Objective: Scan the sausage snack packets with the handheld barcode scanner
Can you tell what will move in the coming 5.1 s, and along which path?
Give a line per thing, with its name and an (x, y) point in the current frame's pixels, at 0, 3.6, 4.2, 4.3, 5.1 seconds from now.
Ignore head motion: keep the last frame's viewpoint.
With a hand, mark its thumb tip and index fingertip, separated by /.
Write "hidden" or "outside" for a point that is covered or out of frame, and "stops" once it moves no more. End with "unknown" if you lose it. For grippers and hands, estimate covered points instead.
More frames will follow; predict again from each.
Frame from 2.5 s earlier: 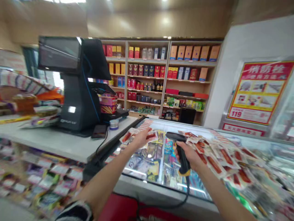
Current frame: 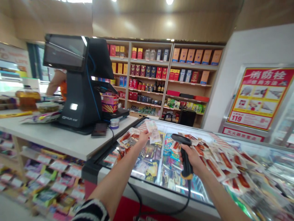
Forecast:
black and yellow barcode scanner: (185, 154) (185, 143) (167, 152) (167, 153) (170, 157)
sausage snack packet: hidden (137, 137) (141, 138) (141, 137) (148, 133)
left hand: (152, 131)/(153, 130) (159, 143)/(159, 140) (141, 144)/(141, 139) (141, 144)/(141, 137) unknown
right hand: (181, 145)/(180, 152) (182, 135)/(180, 139) (162, 143)/(162, 149) (163, 143)/(163, 150) (165, 149)/(165, 154)

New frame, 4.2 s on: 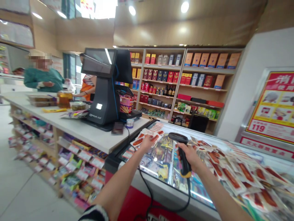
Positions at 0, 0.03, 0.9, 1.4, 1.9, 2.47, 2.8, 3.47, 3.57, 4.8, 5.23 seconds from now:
black and yellow barcode scanner: (182, 153) (183, 154) (185, 158) (187, 155) (209, 154) (182, 146) (169, 139) (184, 153) (183, 155) (186, 153) (199, 150)
sausage snack packet: (155, 138) (155, 137) (162, 134) (165, 132) hidden hidden hidden hidden hidden hidden hidden
sausage snack packet: (137, 156) (137, 156) (137, 156) (137, 156) (137, 156) (136, 157) (132, 158) (156, 136) (156, 137) hidden (168, 140)
right hand: (178, 144)/(177, 150) (178, 144)/(178, 150) (180, 150)/(180, 155) (182, 146)/(181, 152) (204, 145)/(204, 152) (178, 138)/(178, 143) (165, 132)/(165, 138) (179, 146)/(180, 153) (179, 147)/(179, 154) (181, 144)/(182, 151) (196, 141)/(196, 148)

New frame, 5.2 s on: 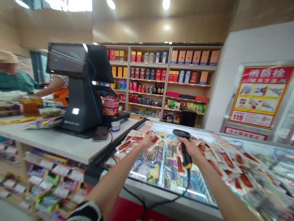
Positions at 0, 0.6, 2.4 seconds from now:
black and yellow barcode scanner: (185, 147) (191, 151) (194, 151)
right hand: (181, 138)/(181, 145) (187, 143)/(188, 150) (190, 141)/(190, 147)

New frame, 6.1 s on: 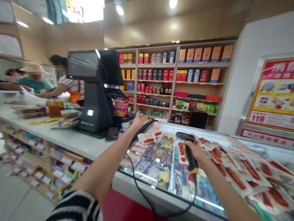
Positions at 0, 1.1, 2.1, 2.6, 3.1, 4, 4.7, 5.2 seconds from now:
black and yellow barcode scanner: (190, 151) (175, 152) (171, 152) (182, 152) (205, 148) (176, 154) (178, 154) (202, 151)
sausage snack packet: (141, 137) (145, 134) (150, 135) (161, 137) (184, 145) hidden hidden hidden
sausage snack packet: (148, 141) (148, 141) (148, 141) (148, 141) (148, 141) (148, 139) (152, 139) (174, 141)
left hand: (147, 117)/(142, 112) (144, 135)/(144, 134) (150, 138)/(148, 136) (161, 140)/(159, 136) (187, 145)/(185, 143) (148, 143)/(148, 137) (152, 143)/(152, 137) (175, 143)/(174, 139)
right hand: (185, 141)/(186, 148) (171, 144)/(171, 151) (169, 140)/(168, 145) (180, 141)/(178, 146) (202, 139)/(200, 143) (171, 144)/(171, 149) (174, 143)/(174, 149) (197, 141)/(197, 146)

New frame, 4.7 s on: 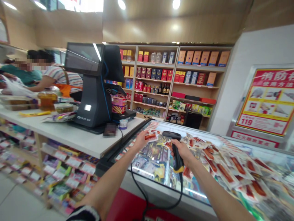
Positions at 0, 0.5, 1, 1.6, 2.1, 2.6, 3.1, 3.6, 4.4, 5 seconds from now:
black and yellow barcode scanner: (176, 150) (197, 148) (189, 146) (185, 147) (172, 149) (170, 155) (171, 157) (173, 159) (203, 153) (210, 150)
sausage snack packet: (151, 136) (172, 139) (169, 145) (169, 145) hidden hidden hidden hidden hidden hidden
sausage snack packet: (156, 132) (156, 132) (157, 134) (157, 136) (142, 136) (144, 132) (148, 131) (153, 130) (175, 134) (190, 137)
sausage snack packet: (187, 171) (187, 171) (187, 171) (187, 171) (187, 171) (187, 171) (187, 171) (187, 171) (187, 171) (193, 160)
left hand: (150, 140)/(150, 135) (172, 141)/(171, 137) unknown
right hand: (172, 140)/(172, 146) (193, 139)/(193, 143) (188, 139)/(186, 143) (183, 141)/(182, 146) (168, 141)/(168, 147) (165, 144)/(164, 151) (166, 146)/(165, 151) (167, 150)/(168, 155) (200, 145)/(199, 149) (208, 143)/(206, 147)

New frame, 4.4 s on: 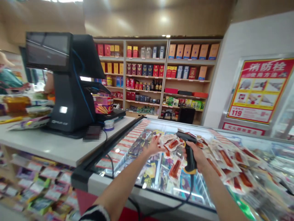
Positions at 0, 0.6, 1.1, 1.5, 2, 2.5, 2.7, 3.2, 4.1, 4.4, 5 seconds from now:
black and yellow barcode scanner: (189, 151) (197, 147) (174, 144) (142, 146) (72, 109) (130, 153) (128, 158) (127, 160) (121, 155) (108, 153) (96, 152)
sausage snack packet: (161, 133) (178, 134) hidden hidden hidden hidden hidden hidden hidden hidden hidden
sausage snack packet: (175, 169) (182, 158) (180, 160) (177, 163) (175, 158) (161, 141) (162, 141) (161, 142) (151, 136) (148, 140) (136, 139)
right hand: (187, 142)/(186, 147) (195, 139)/(193, 143) (173, 137)/(173, 140) (146, 138)/(143, 141) (177, 159)/(182, 157) (165, 146)/(165, 138) (166, 147)/(165, 140) (167, 147)/(166, 140) (159, 140)/(159, 134) (154, 142)/(155, 138) (166, 137)/(168, 137)

